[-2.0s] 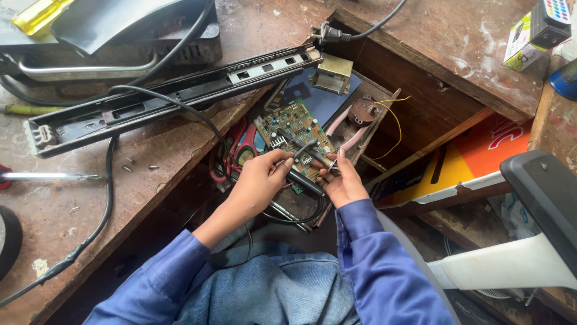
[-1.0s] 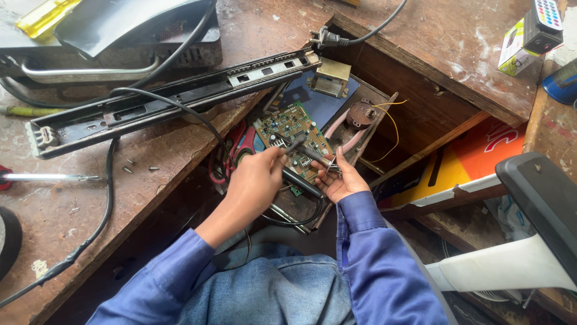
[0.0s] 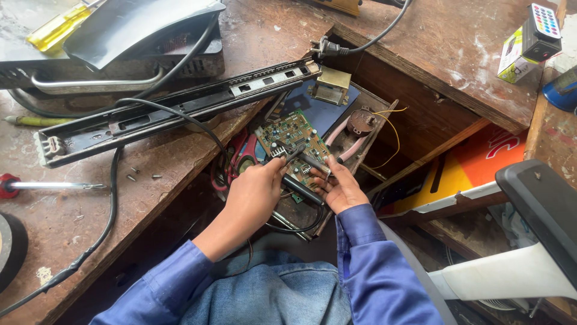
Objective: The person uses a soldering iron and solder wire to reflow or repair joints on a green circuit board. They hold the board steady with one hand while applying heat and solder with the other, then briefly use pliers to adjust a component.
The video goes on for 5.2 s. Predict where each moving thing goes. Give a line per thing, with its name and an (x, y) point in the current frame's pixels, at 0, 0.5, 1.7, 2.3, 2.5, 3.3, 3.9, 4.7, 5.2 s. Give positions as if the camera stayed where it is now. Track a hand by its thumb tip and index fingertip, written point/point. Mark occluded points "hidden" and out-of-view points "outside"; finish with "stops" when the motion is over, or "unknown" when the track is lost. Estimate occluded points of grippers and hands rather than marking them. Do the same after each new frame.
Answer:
small metal file with orange handle: (287, 160) (287, 164) (290, 168) (287, 164) (288, 164) (292, 168) (303, 174) (294, 167) (304, 176)
left hand: (282, 171)/(282, 164) (281, 173)/(282, 164) (285, 177)/(291, 172) (285, 171)/(286, 166) (284, 172)/(285, 166) (288, 180)/(290, 172) (296, 181)/(301, 169) (288, 179)/(293, 169) (297, 188)/(303, 173)
right hand: (336, 161)/(328, 162) (318, 182)/(324, 165) (334, 171)/(339, 170) (331, 180)/(342, 165) (331, 181)/(342, 164) (330, 173)/(338, 171) (329, 175)/(337, 178) (329, 175)/(340, 174) (337, 173)/(340, 170)

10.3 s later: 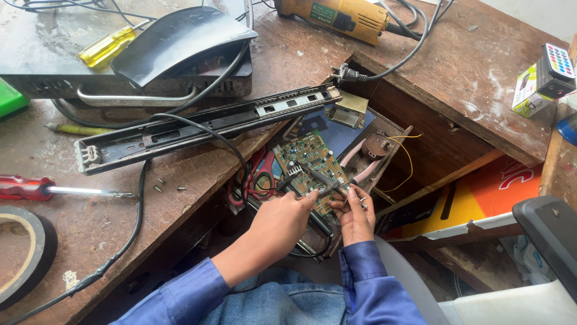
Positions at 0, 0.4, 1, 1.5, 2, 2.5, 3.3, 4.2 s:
small metal file with orange handle: (318, 195) (312, 188) (316, 194) (318, 193) (325, 198) (325, 200) (325, 200) (300, 179)
left hand: (304, 211)/(315, 188) (298, 207)/(309, 182) (301, 210)/(312, 187) (304, 211)/(314, 189) (311, 215)/(321, 193) (311, 217)/(321, 194) (315, 214)/(320, 194) (299, 187)/(298, 181)
right hand: (353, 192)/(351, 186) (353, 192)/(351, 186) (341, 198)/(350, 186) (347, 195)/(349, 189) (351, 194)/(349, 189) stops

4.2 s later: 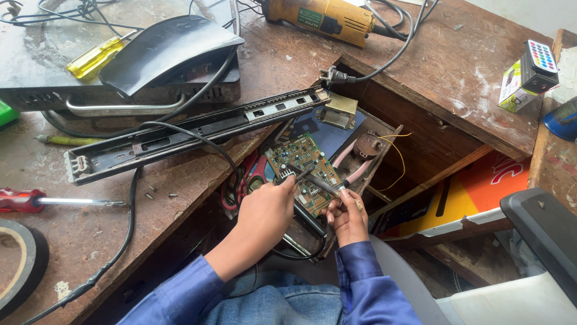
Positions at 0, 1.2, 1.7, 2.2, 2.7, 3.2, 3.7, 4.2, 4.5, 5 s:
small metal file with orange handle: (295, 181) (310, 192) (303, 183) (317, 202) (306, 189) (303, 186) (314, 196) (308, 192) (308, 192) (302, 187)
left hand: (293, 190)/(292, 183) (304, 197)/(309, 189) (300, 193)/(299, 189) (310, 207)/(313, 202) (298, 199)/(302, 192) (301, 195)/(303, 183) (306, 206)/(311, 195) (303, 205)/(305, 192) (303, 203)/(305, 190) (297, 199)/(299, 188)

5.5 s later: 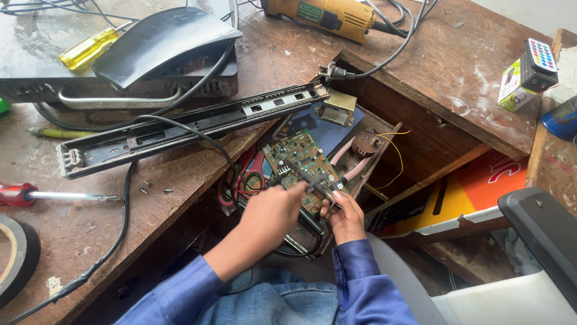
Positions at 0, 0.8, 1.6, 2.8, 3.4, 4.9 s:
grey metal soldering iron barrel with tip: (316, 185) (316, 189) (317, 189) (317, 185) (319, 186) (325, 174)
small metal file with orange handle: (305, 188) (293, 183) (292, 190) (287, 182) (278, 178) (282, 162)
left hand: (298, 199)/(302, 184) (289, 192)/(292, 178) (286, 202)/(289, 190) (284, 193)/(286, 177) (276, 188)/(278, 180) (279, 179)/(279, 158)
right hand: (340, 194)/(331, 193) (337, 194)/(328, 194) (339, 193)/(328, 190) (340, 196)/(332, 190) (347, 191)/(334, 194) (328, 206)/(335, 186)

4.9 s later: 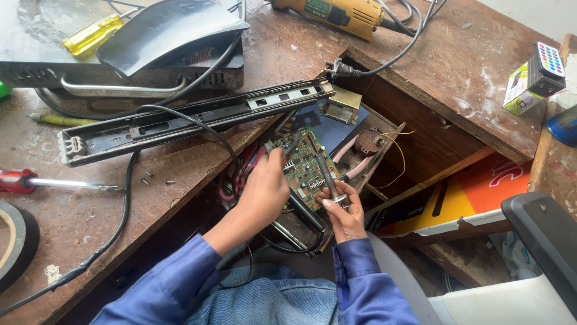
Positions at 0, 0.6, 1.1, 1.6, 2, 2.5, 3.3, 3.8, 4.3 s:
grey metal soldering iron barrel with tip: (325, 172) (315, 182) (315, 187) (308, 193) (312, 194) (307, 187) (304, 184) (307, 183) (321, 177)
small metal file with orange handle: (283, 158) (300, 162) (304, 158) (306, 157) (308, 157) (307, 159) (304, 167) stops
left hand: (280, 175)/(281, 154) (293, 183)/(291, 145) (301, 192)/(321, 155) (288, 185)/(308, 140) (292, 186)/(311, 144) (289, 188)/(310, 145) (260, 179)/(281, 153) (41, 237)/(27, 184) outside
right hand: (327, 204)/(336, 184) (323, 207)/(333, 200) (319, 211)/(329, 203) (317, 210)/(324, 204) (318, 210)/(326, 203) (315, 214)/(315, 189) (308, 205)/(311, 197) (313, 204)/(320, 199) (324, 195)/(331, 189)

